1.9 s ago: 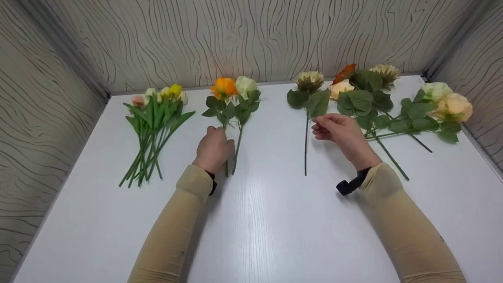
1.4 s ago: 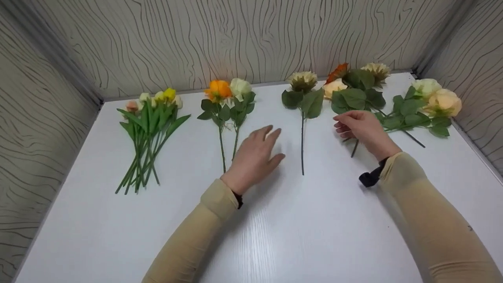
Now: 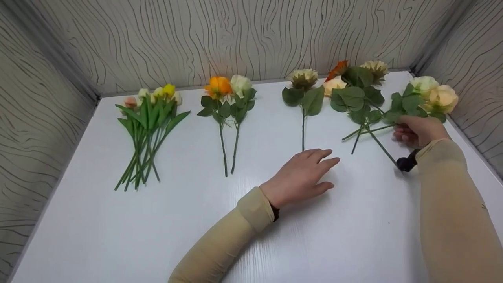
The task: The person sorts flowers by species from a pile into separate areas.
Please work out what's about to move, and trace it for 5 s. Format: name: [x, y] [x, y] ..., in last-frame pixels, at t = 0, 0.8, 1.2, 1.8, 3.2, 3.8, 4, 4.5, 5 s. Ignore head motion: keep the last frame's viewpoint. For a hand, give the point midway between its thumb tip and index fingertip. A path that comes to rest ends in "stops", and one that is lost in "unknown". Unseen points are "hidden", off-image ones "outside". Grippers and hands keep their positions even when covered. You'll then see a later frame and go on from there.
peach rose: [415, 115] [362, 79] [328, 78] [324, 87] [228, 105] [228, 108] [229, 106] stops
left hand: [341, 178] [308, 141] [303, 143] [308, 148] [232, 138] [232, 138] [233, 133] [279, 139] [343, 173]
right hand: [399, 129] [336, 109] [307, 119] [311, 113] [300, 123] [299, 124] [300, 125] [335, 119] [390, 122]

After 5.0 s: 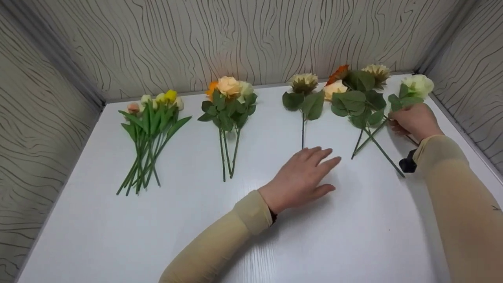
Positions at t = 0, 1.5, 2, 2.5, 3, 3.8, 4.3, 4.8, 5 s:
white rose: [399, 108] [326, 102] [290, 116] [286, 115] [263, 111] [219, 114] [222, 120] stops
left hand: [342, 179] [303, 142] [294, 147] [292, 143] [270, 137] [229, 136] [233, 144] stops
right hand: [392, 126] [320, 135] [292, 158] [287, 165] [289, 158] [291, 156] stops

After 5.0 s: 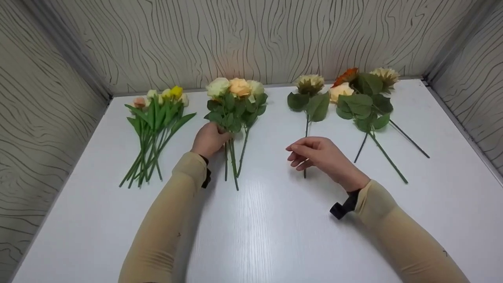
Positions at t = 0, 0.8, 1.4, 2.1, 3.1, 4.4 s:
dark orange sunflower: [367, 102] [367, 102] [367, 102] hidden [383, 83] [265, 100]
left hand: [234, 145] [235, 145] [229, 141] [321, 167] [352, 171] [282, 132]

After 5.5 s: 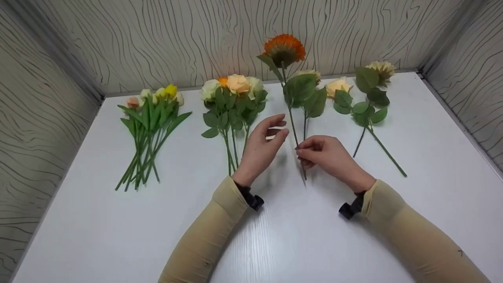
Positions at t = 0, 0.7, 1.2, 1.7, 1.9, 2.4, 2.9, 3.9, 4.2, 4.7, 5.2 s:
dark orange sunflower: [288, 96] [290, 114] [299, 115] [293, 113] stops
cream sunflower: [373, 99] [373, 99] [373, 99] [373, 98] [373, 99] [386, 104] [396, 78] [314, 83] [311, 83] [318, 83] [312, 97]
left hand: [292, 130] [294, 131] [295, 135] [326, 167] [332, 180] [331, 183] [322, 170] [309, 155] [308, 158] [312, 152] [312, 154]
right hand: [302, 159] [315, 156] [320, 157] [367, 120] [376, 121] [389, 127] [391, 105] [313, 122] [310, 124] [321, 114] [319, 122]

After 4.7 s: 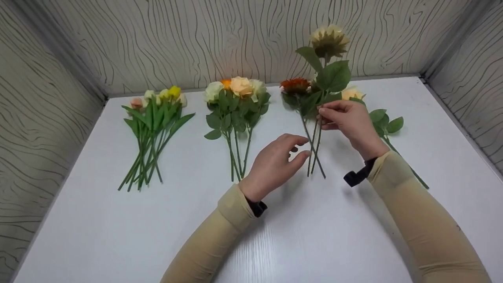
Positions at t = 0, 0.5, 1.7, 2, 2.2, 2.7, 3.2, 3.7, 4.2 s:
cream sunflower: [324, 86] [316, 100] stops
peach rose: [378, 127] [378, 127] [381, 132] [390, 133] [395, 125] [347, 104] [302, 97] [301, 107] hidden
left hand: [315, 155] [315, 157] [319, 163] [319, 164] [319, 165] [319, 161] [312, 159] [299, 153] unknown
right hand: [324, 117] [321, 125] [396, 153] [407, 158] [407, 150] [342, 124] [316, 122] [307, 127] unknown

